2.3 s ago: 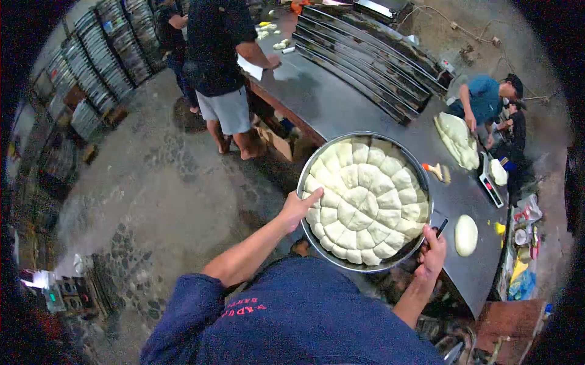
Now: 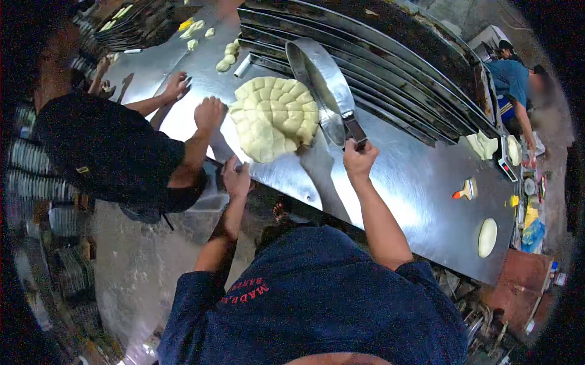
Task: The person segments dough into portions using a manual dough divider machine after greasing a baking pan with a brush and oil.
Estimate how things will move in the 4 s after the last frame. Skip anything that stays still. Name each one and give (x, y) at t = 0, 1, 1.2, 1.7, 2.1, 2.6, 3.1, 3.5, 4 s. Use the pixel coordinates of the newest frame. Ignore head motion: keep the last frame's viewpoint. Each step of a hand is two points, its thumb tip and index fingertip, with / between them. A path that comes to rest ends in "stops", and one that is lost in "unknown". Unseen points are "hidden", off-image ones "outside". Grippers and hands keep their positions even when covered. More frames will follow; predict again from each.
round metal pan with handle: (320, 89) (332, 132) (335, 130) (346, 134) (345, 136) (340, 131) (338, 135) (339, 131) (326, 128)
wooden brush with orange tip: (466, 190) (466, 190) (466, 190) (466, 190) (404, 117) (340, 98) (348, 129) (337, 93) (414, 165)
left hand: (254, 205)/(243, 197) (264, 142)/(265, 141) (295, 131)/(289, 124) (313, 127)/(309, 120) (312, 129)/(309, 121) (306, 117)/(304, 119) (305, 125)/(303, 121) (309, 120)/(305, 117) (293, 118)/(288, 115)
right hand: (370, 184)/(372, 187) (337, 165)/(331, 169) (336, 174)/(339, 181) (392, 172)/(395, 166) (392, 130)/(393, 126) (336, 131)/(334, 131) (348, 155)/(349, 152) (332, 113)/(331, 117) (408, 178)/(412, 175)

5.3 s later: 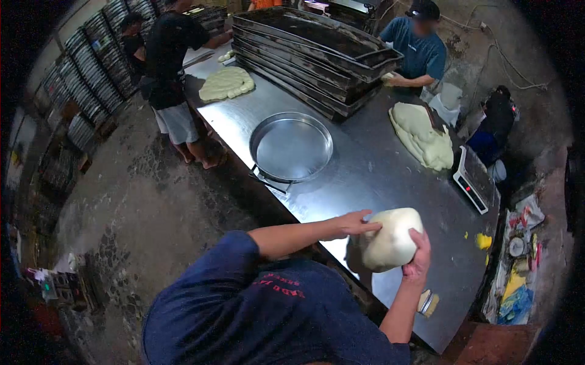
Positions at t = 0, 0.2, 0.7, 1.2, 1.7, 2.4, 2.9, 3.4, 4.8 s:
pale dough portion: (391, 238) (387, 234) (341, 235) (352, 223) (349, 224) (367, 261) (343, 225) (322, 192) (293, 173)
left hand: (377, 221)/(373, 215) (374, 213)/(366, 197) (349, 225)/(357, 209) (355, 221)/(360, 204) (355, 191)/(348, 186) (323, 323)/(341, 311) (243, 168)/(274, 189) (238, 138)/(258, 147) (288, 148)/(290, 133)
right hand: (414, 231)/(414, 218) (423, 212)/(424, 196) (357, 225)/(369, 212) (371, 208)/(383, 194) (340, 223)/(350, 206) (365, 263)/(357, 253) (344, 245)/(338, 237) (351, 180)/(343, 174) (297, 155)/(311, 143)

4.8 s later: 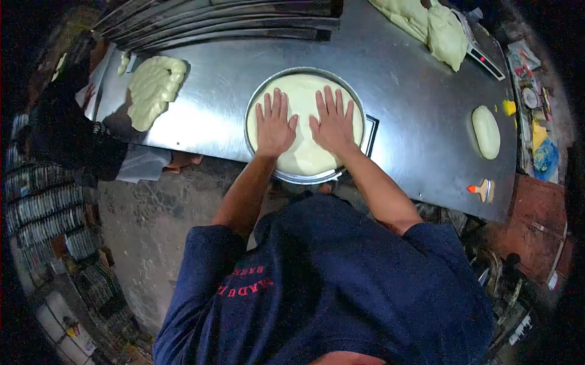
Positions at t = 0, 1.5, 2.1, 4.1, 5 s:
round metal pan with handle: (306, 125) (317, 134) (320, 222) (435, 287) (435, 287)
pale dough portion: (305, 124) (315, 132) (321, 223) hidden hidden
left hand: (295, 116)/(283, 94) (292, 176)/(289, 174) (279, 199)/(281, 189) (496, 308)/(504, 300) (513, 296)/(512, 280)
right hand: (315, 118)/(321, 93) (362, 160)/(361, 155) (337, 266)/(347, 270) unknown

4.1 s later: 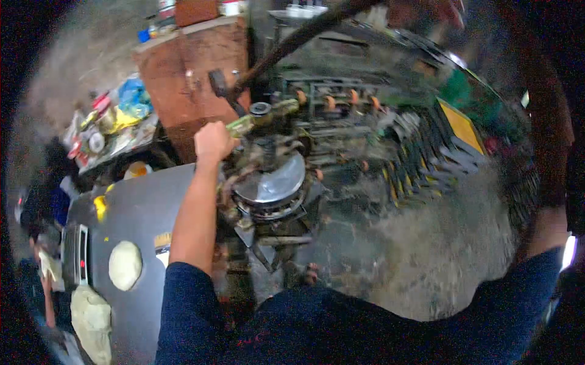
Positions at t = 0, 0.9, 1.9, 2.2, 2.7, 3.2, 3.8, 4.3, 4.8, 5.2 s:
round metal pan with handle: (271, 206) (271, 206) (271, 206) (271, 206) (271, 206) (271, 206) (271, 206) (285, 201) (303, 231) (270, 315)
pale dough portion: hidden hidden hidden hidden hidden hidden hidden hidden (303, 232) (275, 320)
long dough divider lever: (306, 35) (313, 192) (328, 219) (318, 202) (307, 76) (238, 31) (234, 18) (233, 23) stops
left hand: (235, 141)/(221, 136) (216, 119)/(207, 133) (219, 133)/(216, 135) (217, 131)/(211, 134) (415, 114)/(411, 66) outside (236, 46)/(214, 28) (222, 162)/(230, 173) (276, 242)/(275, 254) (265, 344)/(272, 349)
right hand: (400, 0)/outside (360, 274)/(365, 257) (356, 269)/(365, 255) (352, 270)/(366, 269) (506, 83)/(477, 82) (369, 90)/(363, 93) (303, 126)/(307, 114) (308, 192)/(296, 200) (323, 206)/(320, 214) (278, 267)/(280, 269)

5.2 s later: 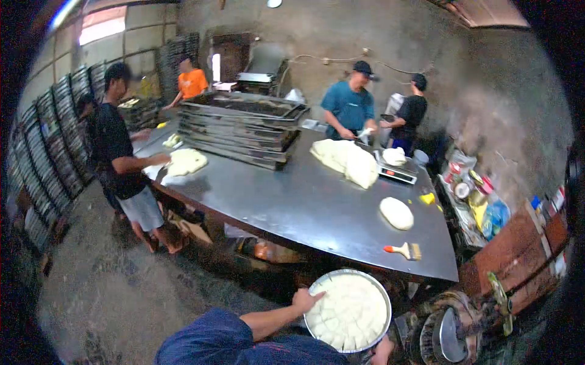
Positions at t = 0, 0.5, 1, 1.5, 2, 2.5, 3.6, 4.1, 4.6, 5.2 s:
round metal pan with handle: (347, 311) (281, 220) (228, 163) (215, 169) (216, 175) (216, 169) (295, 173) (318, 214) (326, 217) (323, 221)
wooden brush with orange tip: (404, 251) (404, 251) (404, 251) (404, 251) (404, 251) (404, 251) (404, 251) (404, 251) (416, 242) (405, 194)
pale dough portion: (347, 312) (284, 223) hidden hidden hidden (202, 199) (217, 183) stops
left hand: (326, 295)/(309, 298) (248, 222)/(247, 226) (211, 161)/(219, 162) (196, 180)/(201, 175) (198, 189)/(204, 187) (196, 188)/(201, 191) (206, 287)/(204, 292) (273, 218)/(268, 216) (286, 212)/(276, 215) (286, 213)/(277, 217)
right hand: (382, 332)/(376, 334) (334, 222)/(333, 228) (239, 158)/(247, 159) (212, 191)/(217, 190) (212, 195)/(217, 193) (207, 172)/(214, 171) (315, 192)/(312, 202) (346, 251)/(352, 246) (414, 243)/(415, 241) (407, 192)/(408, 192)

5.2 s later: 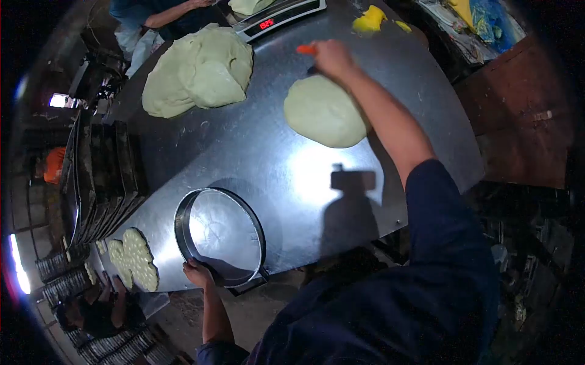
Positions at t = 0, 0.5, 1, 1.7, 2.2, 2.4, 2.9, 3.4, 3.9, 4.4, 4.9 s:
round metal pan with handle: (220, 237) (220, 238) (212, 245) (211, 249) (224, 242) (227, 242) (185, 239) stops
wooden brush with orange tip: (314, 49) (370, 43) (272, 195) (236, 266) (225, 231) (244, 263) (405, 187) stops
smooth dough ball: (325, 111) (325, 111) (325, 111) (325, 111) (325, 111) (325, 111) (325, 111) (308, 92) (277, 207) (259, 256) (260, 236)
left hand: (189, 258)/(190, 263) (191, 260)/(192, 264) (183, 262)/(189, 261) (186, 264)/(185, 261) (188, 263)/(182, 261) (187, 264)/(179, 260) (164, 287)/(165, 283) (275, 321)/(276, 320) (205, 297)/(205, 287) (249, 274)/(226, 264) (248, 239)/(228, 223)
right hand: (315, 46)/(317, 43) (365, 46)/(367, 40) (270, 206)/(269, 189) (219, 285)/(217, 282) (212, 257)/(215, 252) (232, 288)/(229, 282) (364, 197)/(376, 173) (370, 101)/(364, 91) (282, 206)/(267, 182) (236, 230)/(222, 212) (249, 221)/(232, 204)

